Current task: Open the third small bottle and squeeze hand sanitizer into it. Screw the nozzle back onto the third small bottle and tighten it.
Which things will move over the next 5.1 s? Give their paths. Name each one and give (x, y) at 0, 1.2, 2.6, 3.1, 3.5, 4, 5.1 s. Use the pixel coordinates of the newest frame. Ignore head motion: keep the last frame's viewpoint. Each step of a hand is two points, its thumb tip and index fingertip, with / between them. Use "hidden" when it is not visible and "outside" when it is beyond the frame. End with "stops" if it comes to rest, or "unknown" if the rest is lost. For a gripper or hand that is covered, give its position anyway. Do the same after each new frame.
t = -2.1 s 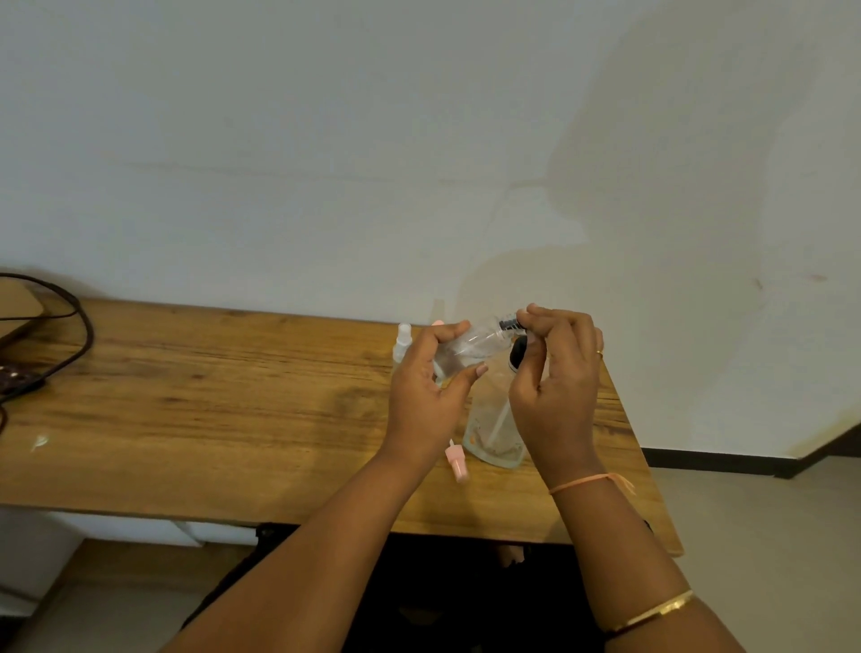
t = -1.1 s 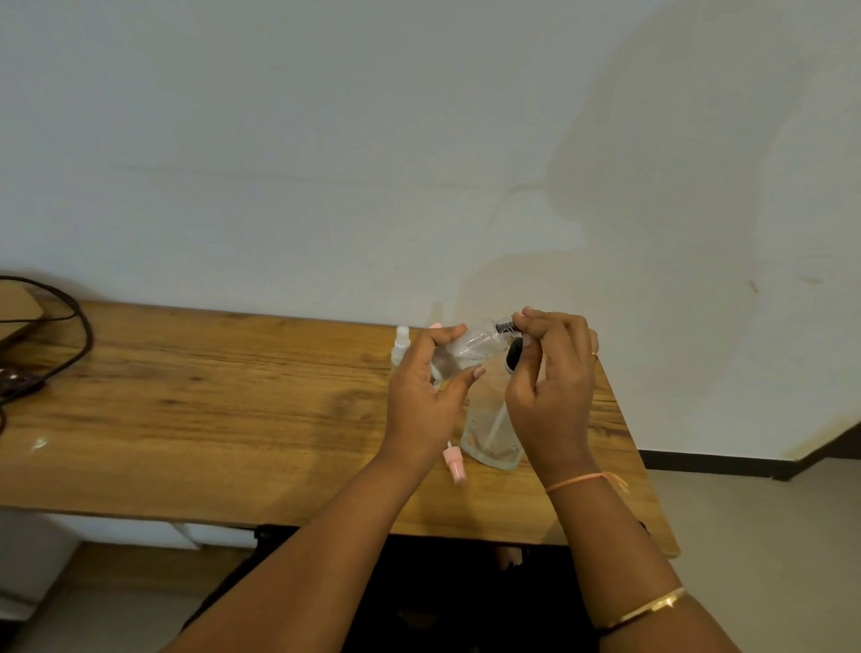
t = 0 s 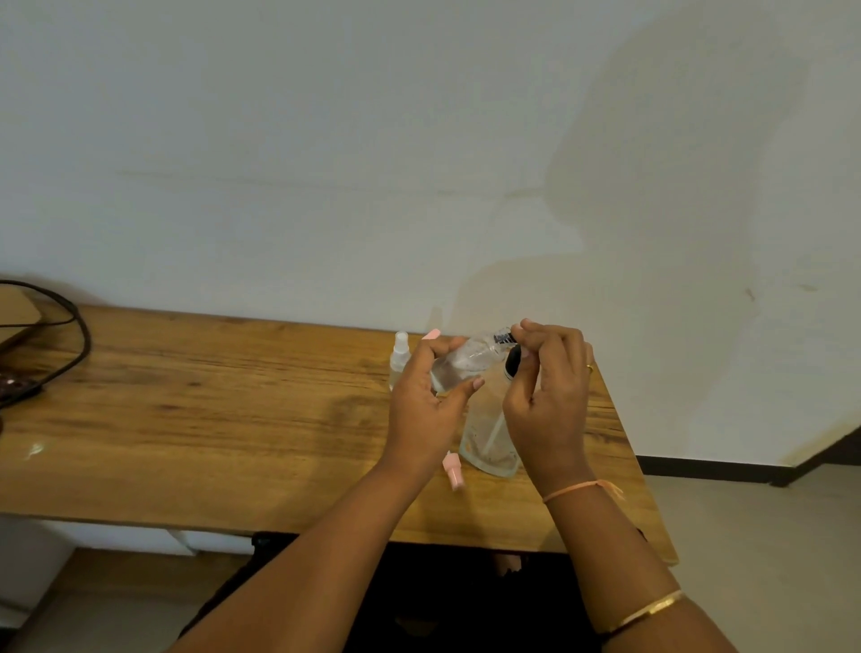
small clear plastic bottle: (463, 361) (416, 375) (383, 381) (413, 408) (418, 411) (424, 409) (425, 407)
pink spray nozzle with tube: (453, 469) (453, 469) (460, 388) (441, 391) (444, 398) (451, 388) (450, 381)
large sanitizer bottle with black pump: (491, 415) (519, 393) stops
left hand: (484, 375)/(469, 342) (439, 390)/(410, 357) (404, 390)/(375, 366) (426, 425)/(416, 390) (433, 431)/(421, 397) (440, 431)/(424, 403) (440, 426)/(422, 402)
right hand: (532, 352)/(513, 330) (536, 350)/(550, 307) (445, 385)/(447, 393) (440, 389)/(429, 369) (437, 394)/(435, 386) (434, 391)/(452, 389) (418, 381)/(445, 376)

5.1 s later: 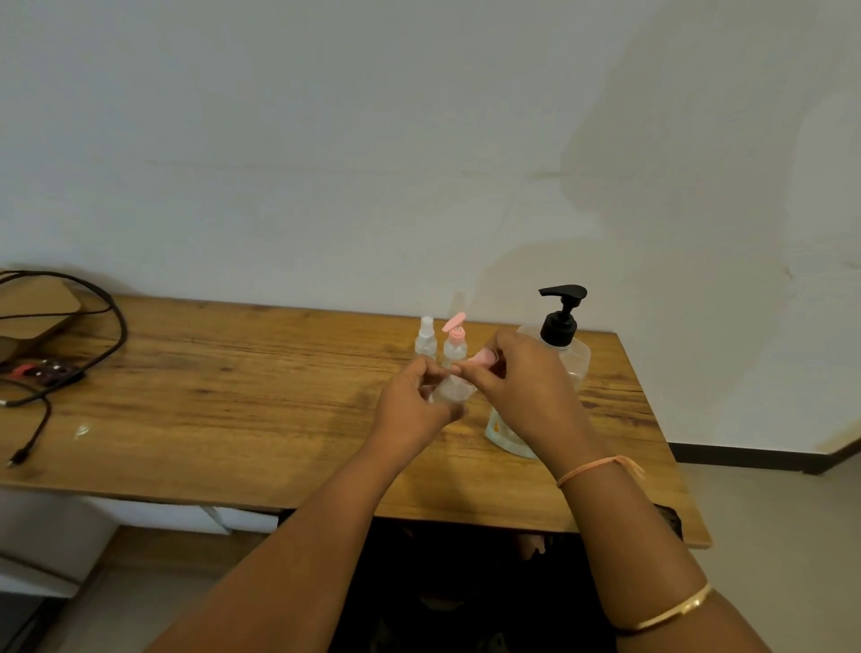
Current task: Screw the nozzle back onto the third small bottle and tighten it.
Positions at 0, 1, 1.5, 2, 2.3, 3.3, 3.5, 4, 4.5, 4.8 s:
small clear plastic bottle: (453, 388) (460, 382) (460, 375) (461, 379) (451, 375) (388, 350) stops
pink spray nozzle with tube: (482, 359) (472, 342) (465, 336) (466, 336) (464, 337) (393, 326) stops
left hand: (469, 407)/(450, 383) (480, 396)/(458, 375) (479, 393)/(460, 368) (475, 401)/(465, 368) (470, 389)/(454, 371) (399, 359)/(385, 342) (401, 359)/(389, 341) (399, 361)/(383, 334) (382, 366)/(352, 343) (501, 395)/(478, 359)
right hand: (448, 361)/(475, 356) (446, 359)/(452, 315) (457, 352)/(452, 326) (459, 353)/(453, 324) (452, 352)/(446, 343) (435, 391)/(434, 367) (437, 384)/(435, 363) (433, 389)/(434, 368) (440, 409)/(439, 399) (522, 433)/(527, 440)

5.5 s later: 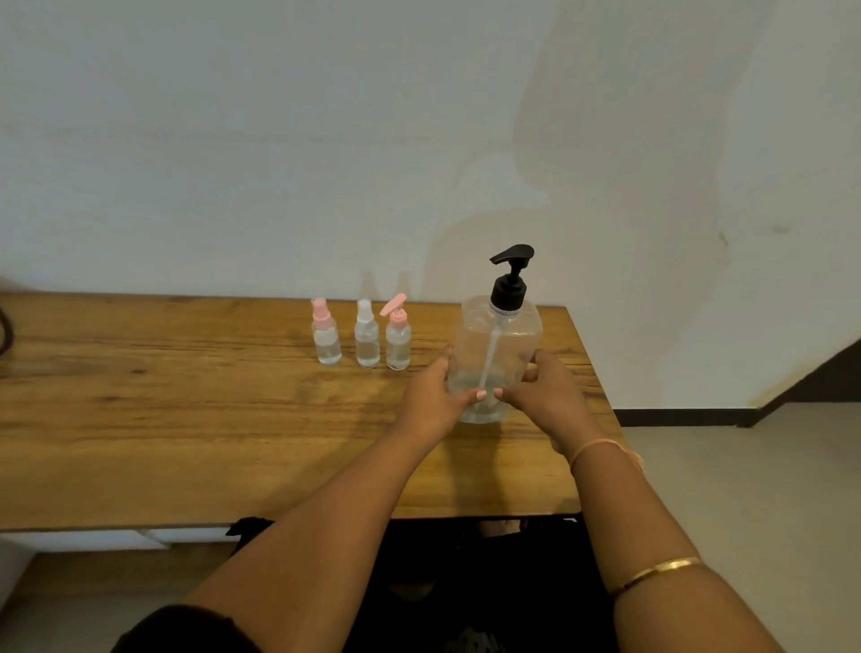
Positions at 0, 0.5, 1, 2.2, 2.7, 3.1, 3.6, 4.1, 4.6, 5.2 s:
small clear plastic bottle: (327, 343) (327, 343) (327, 343) (339, 338) (338, 310) stops
pink spray nozzle with tube: (320, 310) (320, 310) (320, 310) (335, 309) (335, 285) (335, 278) stops
large sanitizer bottle with black pump: (494, 350) (493, 355) (496, 347) (496, 347) (496, 347) (496, 347) (496, 347) (496, 347) (492, 347) (444, 316)
small bottle with white spray top: (366, 335) (366, 335) (366, 335) (361, 326) (358, 304) stops
small bottle with pink pump top: (398, 338) (398, 338) (398, 338) (375, 320) (377, 301) stops
left hand: (487, 394)/(460, 343) (473, 395)/(427, 332) (361, 366)/(333, 346) (359, 341)/(341, 314) (356, 318)/(347, 294) (358, 312)/(345, 286) (355, 316)/(306, 277) (399, 378)/(366, 340) (469, 375)/(442, 325) (426, 344)/(401, 301)
right hand: (490, 388)/(509, 355) (497, 396)/(528, 370) (389, 406)/(392, 384) (368, 341)/(381, 302) (369, 321)/(377, 286) (371, 308)/(380, 279) (375, 313)/(401, 278) (416, 408)/(421, 388) (460, 375)/(517, 350) (421, 340)/(471, 316)

